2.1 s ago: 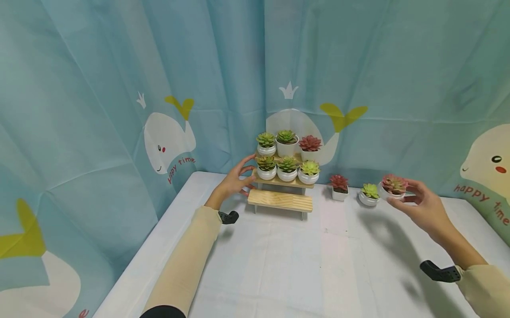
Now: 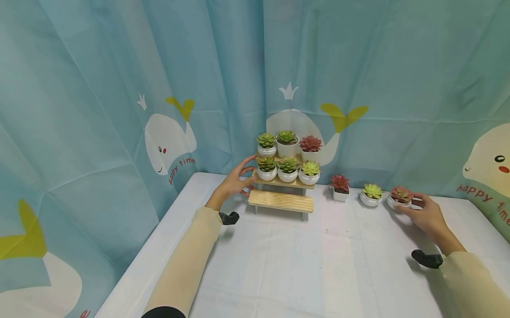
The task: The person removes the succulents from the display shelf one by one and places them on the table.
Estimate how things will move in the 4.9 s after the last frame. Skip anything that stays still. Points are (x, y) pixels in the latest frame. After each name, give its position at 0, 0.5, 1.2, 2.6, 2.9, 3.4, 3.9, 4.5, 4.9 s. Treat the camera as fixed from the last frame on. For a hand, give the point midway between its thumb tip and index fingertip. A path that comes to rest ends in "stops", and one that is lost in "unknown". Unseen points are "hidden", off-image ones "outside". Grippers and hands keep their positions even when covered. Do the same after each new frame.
right hand: (407, 199) (406, 201) (407, 201) (410, 197) (408, 190) (402, 177) (391, 171) (365, 167) (346, 167)

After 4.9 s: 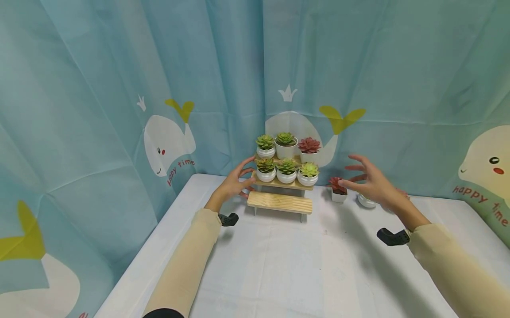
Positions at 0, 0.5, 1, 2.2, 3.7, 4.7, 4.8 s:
light green succulent in round white pot: (308, 174) (308, 174) (308, 174) (308, 174) (322, 177) (337, 198) (339, 201)
right hand: (345, 168) (325, 169) (316, 173) (311, 174) (325, 178) (340, 199) (341, 201)

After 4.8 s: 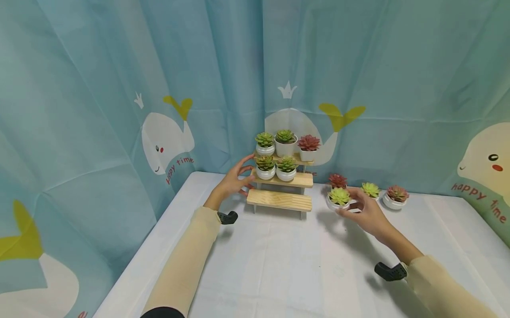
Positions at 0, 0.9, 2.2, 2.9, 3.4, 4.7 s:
light green succulent in round white pot: (339, 199) (339, 213) stops
right hand: (341, 199) (342, 214) (342, 216) (343, 215) (349, 209) (349, 184)

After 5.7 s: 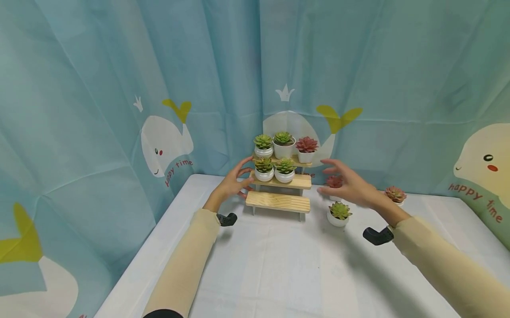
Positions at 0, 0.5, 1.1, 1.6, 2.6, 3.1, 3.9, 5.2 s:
darker green succulent in round white pot: (284, 170) (284, 170) (284, 170) (284, 170) (285, 171) (284, 172) (287, 171) (300, 172)
right hand: (320, 174) (306, 172) (296, 170) (290, 170) (286, 171) (285, 173) (287, 171) (301, 172)

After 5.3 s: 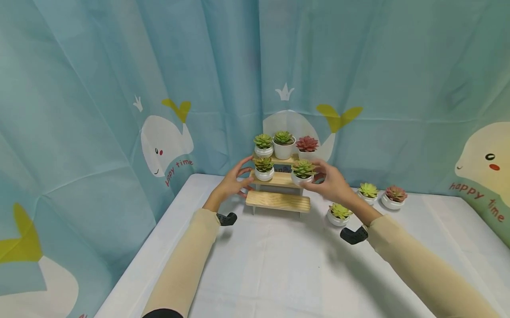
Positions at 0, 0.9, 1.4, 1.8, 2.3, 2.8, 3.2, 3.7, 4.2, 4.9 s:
darker green succulent in round white pot: (303, 172) (357, 184) (385, 197) (386, 204) (381, 214) (376, 218) stops
right hand: (305, 172) (361, 187) (388, 200) (389, 206) (382, 217) (378, 220) stops

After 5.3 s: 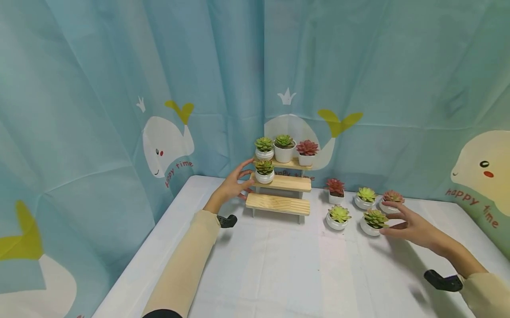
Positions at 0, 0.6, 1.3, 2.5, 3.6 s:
right hand: (384, 216) (381, 195) (361, 183) (330, 173) (285, 172)

